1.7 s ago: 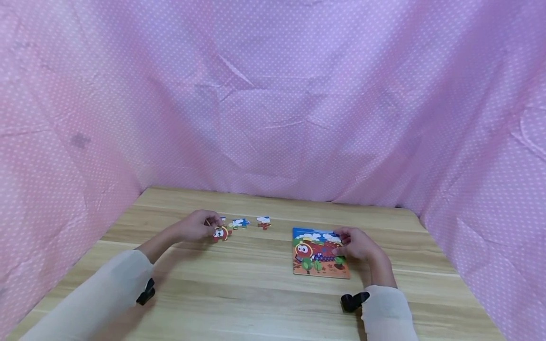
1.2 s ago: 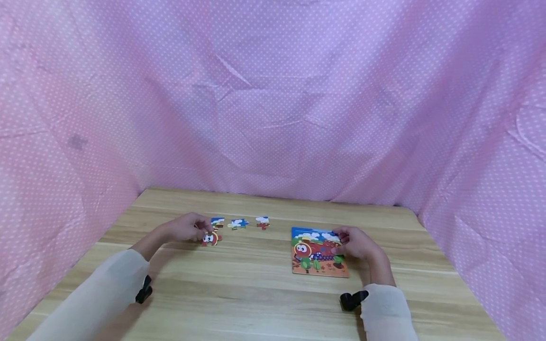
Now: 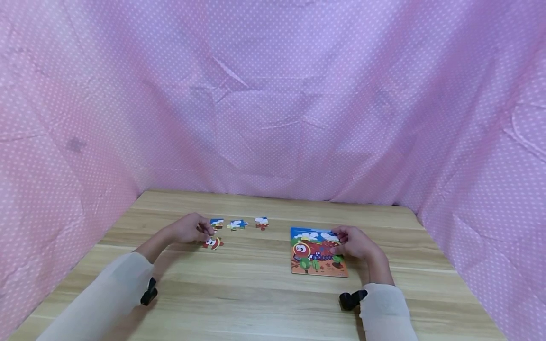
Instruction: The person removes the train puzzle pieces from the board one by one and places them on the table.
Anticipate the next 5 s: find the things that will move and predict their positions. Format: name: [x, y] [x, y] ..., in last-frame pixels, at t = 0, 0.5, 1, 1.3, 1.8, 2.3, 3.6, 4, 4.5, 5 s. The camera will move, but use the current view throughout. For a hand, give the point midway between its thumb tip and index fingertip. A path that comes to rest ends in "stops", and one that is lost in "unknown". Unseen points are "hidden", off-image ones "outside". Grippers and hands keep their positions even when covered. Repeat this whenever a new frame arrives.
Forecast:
left hand: [206, 239] [218, 232] [233, 228] [246, 226] [267, 225] [286, 226] [316, 250] [316, 251] [316, 249] [315, 247]

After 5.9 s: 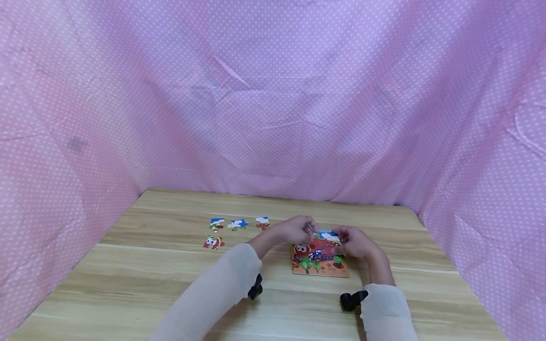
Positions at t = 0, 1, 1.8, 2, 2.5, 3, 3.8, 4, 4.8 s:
red puzzle piece with blue wheels: [317, 248] [277, 248] [241, 246] [237, 245] [237, 240] [236, 241] stops
left hand: [311, 240] [274, 238] [235, 237] [231, 236] [231, 233] [229, 234] [231, 237] [234, 234] [269, 229]

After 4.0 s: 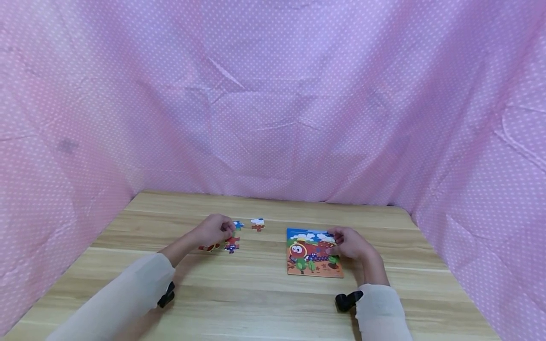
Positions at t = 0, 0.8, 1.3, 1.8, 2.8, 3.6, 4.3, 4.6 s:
left hand: [229, 236] [264, 231] [285, 233] [303, 241] [322, 261] stops

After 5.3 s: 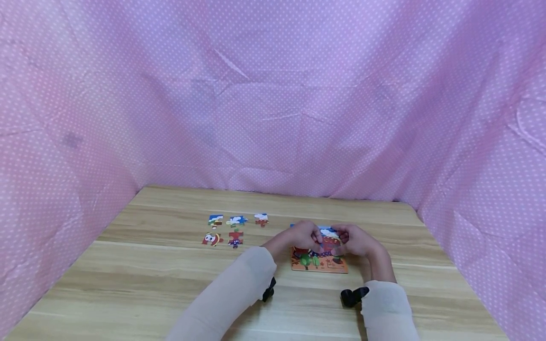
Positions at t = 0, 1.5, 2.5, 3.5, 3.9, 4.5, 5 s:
red puzzle piece with green edge: [335, 245] [335, 244] [332, 244] [300, 231] [282, 230] [262, 233] [258, 238]
left hand: [321, 250] [323, 248] [323, 244] [291, 231] [272, 231] [252, 236] [247, 240]

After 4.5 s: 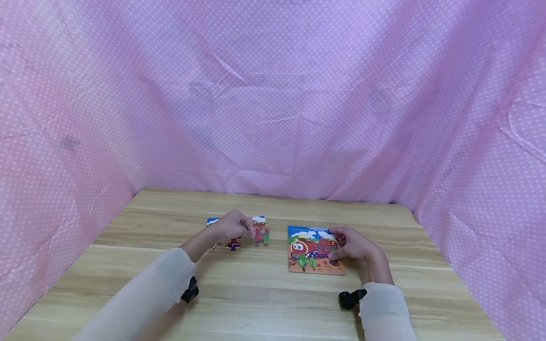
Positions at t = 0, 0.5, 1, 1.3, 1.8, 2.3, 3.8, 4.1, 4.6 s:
left hand: [250, 238] [245, 242] [247, 242] [251, 242] [250, 244] [250, 242] [293, 246] [299, 255] [301, 260]

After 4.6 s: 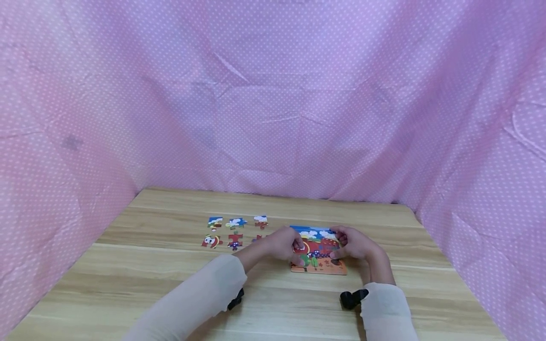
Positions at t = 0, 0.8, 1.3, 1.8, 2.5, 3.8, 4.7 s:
orange corner puzzle piece with green tree: [300, 263] [302, 263] [302, 263] [302, 262] [301, 260] [254, 243] [219, 253]
left hand: [303, 260] [302, 260] [302, 260] [302, 260] [302, 252] [254, 234] [216, 246]

